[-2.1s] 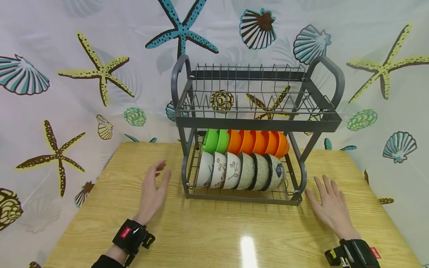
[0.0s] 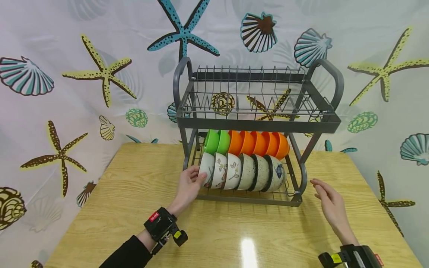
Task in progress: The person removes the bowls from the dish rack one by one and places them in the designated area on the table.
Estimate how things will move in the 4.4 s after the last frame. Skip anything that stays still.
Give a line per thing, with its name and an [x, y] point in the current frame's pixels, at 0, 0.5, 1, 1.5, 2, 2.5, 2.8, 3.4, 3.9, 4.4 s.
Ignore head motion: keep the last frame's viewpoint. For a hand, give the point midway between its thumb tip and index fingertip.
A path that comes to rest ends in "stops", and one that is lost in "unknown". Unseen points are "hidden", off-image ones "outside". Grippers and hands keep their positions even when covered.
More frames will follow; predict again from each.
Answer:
white ceramic bowl with cherry pattern and brown rim: [207, 170] [203, 169] [198, 166] [208, 170] [227, 190] [241, 209] [242, 211] [236, 215] [224, 215] [207, 211]
left hand: [208, 170] [201, 167] [194, 166] [201, 180] [221, 206] [227, 223] [228, 225] [219, 197] [231, 233] [210, 226]
right hand: [311, 179] [313, 175] [315, 171] [287, 177] [259, 185] [251, 204] [254, 209] [247, 212] [233, 215] [217, 214]

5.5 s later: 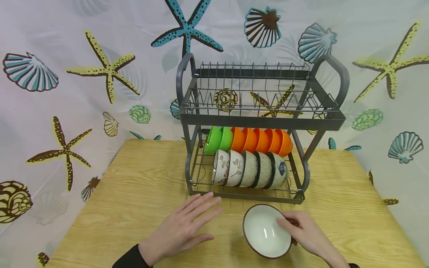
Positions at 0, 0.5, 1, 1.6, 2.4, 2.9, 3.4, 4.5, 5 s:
white ceramic bowl with cherry pattern and brown rim: [267, 232] [317, 229] [324, 197] [316, 165] stops
white ceramic bowl with red flower pattern: [221, 167] [221, 167] [221, 167] [221, 167] [221, 167] [220, 169] [219, 169] [216, 168] [212, 169]
left hand: [219, 219] [214, 209] [211, 204] [210, 197] [217, 177] [221, 171] [224, 172] [218, 173] [211, 171]
right hand: [274, 218] [318, 217] [333, 196] [321, 173] [327, 173] [317, 183] [311, 183] [306, 178] [304, 178]

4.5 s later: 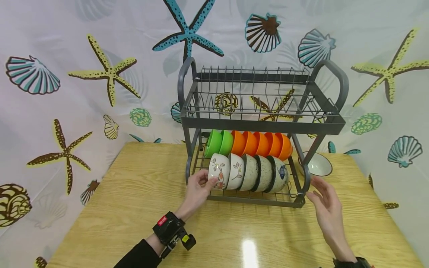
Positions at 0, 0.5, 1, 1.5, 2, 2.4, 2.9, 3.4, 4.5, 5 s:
white ceramic bowl with red flower pattern: [219, 171] [214, 172] [214, 170] [229, 184] [244, 210] [252, 214] [273, 211] [315, 196] [332, 169] [323, 162]
left hand: [219, 176] [212, 174] [211, 177] [223, 197] [235, 223] [241, 227] [234, 199] [225, 192] stops
right hand: [307, 181] [304, 181] [296, 182] [274, 190] [255, 219] [258, 234] [276, 233] [311, 219] [322, 181] [314, 172]

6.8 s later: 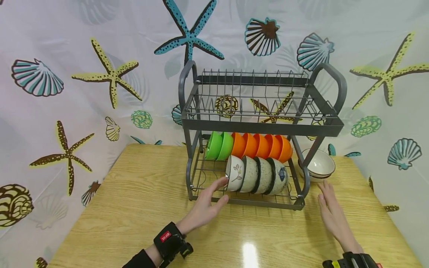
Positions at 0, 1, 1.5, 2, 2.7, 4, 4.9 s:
white ceramic bowl with leaf sprig pattern: [235, 173] [235, 173] [235, 173] [235, 173] [233, 174] [228, 171] [241, 195]
left hand: [228, 184] [232, 174] [234, 173] [236, 176] [229, 174] [219, 174] [240, 207]
right hand: [315, 185] [309, 193] [295, 195] [296, 194] [295, 193] [290, 191] [251, 204]

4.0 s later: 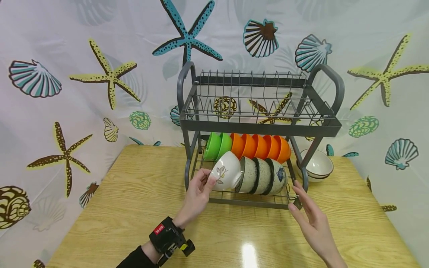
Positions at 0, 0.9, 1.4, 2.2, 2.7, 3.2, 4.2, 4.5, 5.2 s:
white ceramic bowl with leaf sprig pattern: [227, 172] [240, 195] [246, 199] [283, 209] [314, 211] [336, 201] [329, 168] [325, 163] [320, 162]
left hand: [218, 175] [239, 207] [241, 215] [230, 191] [230, 191] [231, 194] stops
right hand: [288, 191] [249, 205] [252, 220] [284, 234] [309, 235] [328, 222] [320, 181] [319, 176] [311, 172]

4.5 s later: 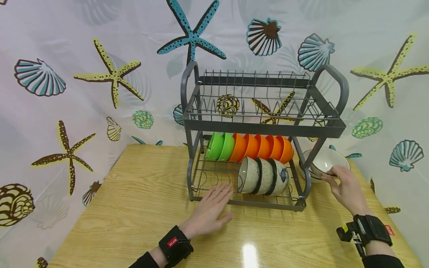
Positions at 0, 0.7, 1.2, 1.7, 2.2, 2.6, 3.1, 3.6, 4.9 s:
right hand: [321, 177] [314, 173] [315, 173] [317, 176] [314, 183] [312, 188] [309, 189] stops

